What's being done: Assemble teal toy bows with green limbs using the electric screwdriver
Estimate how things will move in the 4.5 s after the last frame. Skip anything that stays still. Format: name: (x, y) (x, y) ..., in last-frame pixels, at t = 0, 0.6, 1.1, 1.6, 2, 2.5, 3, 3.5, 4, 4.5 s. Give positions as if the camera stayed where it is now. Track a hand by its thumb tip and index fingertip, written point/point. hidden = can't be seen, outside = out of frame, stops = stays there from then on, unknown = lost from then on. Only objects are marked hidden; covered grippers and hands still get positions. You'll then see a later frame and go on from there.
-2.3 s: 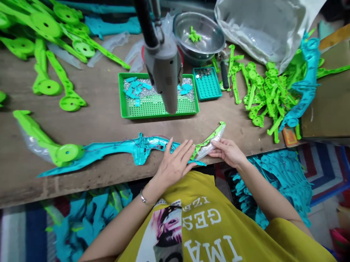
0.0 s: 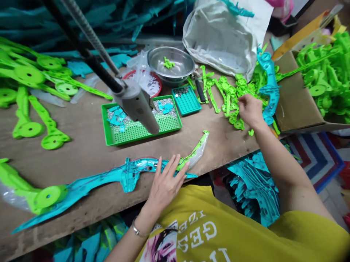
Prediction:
green plastic bow limb cover: hidden hidden hidden hidden (199, 163) (203, 169) (203, 161) (194, 151) stops
left hand: (182, 174)/(189, 163) (178, 181)/(185, 173) (177, 179)/(184, 171) (184, 182)/(192, 173) (196, 175)/(198, 177) (206, 196)/(199, 180) (199, 183)/(197, 164) (188, 167)/(190, 154) (189, 167)/(190, 151) (191, 170)/(194, 154)
right hand: (239, 102)/(237, 100) (314, 80)/(311, 72) (316, 72)/(319, 68) unknown

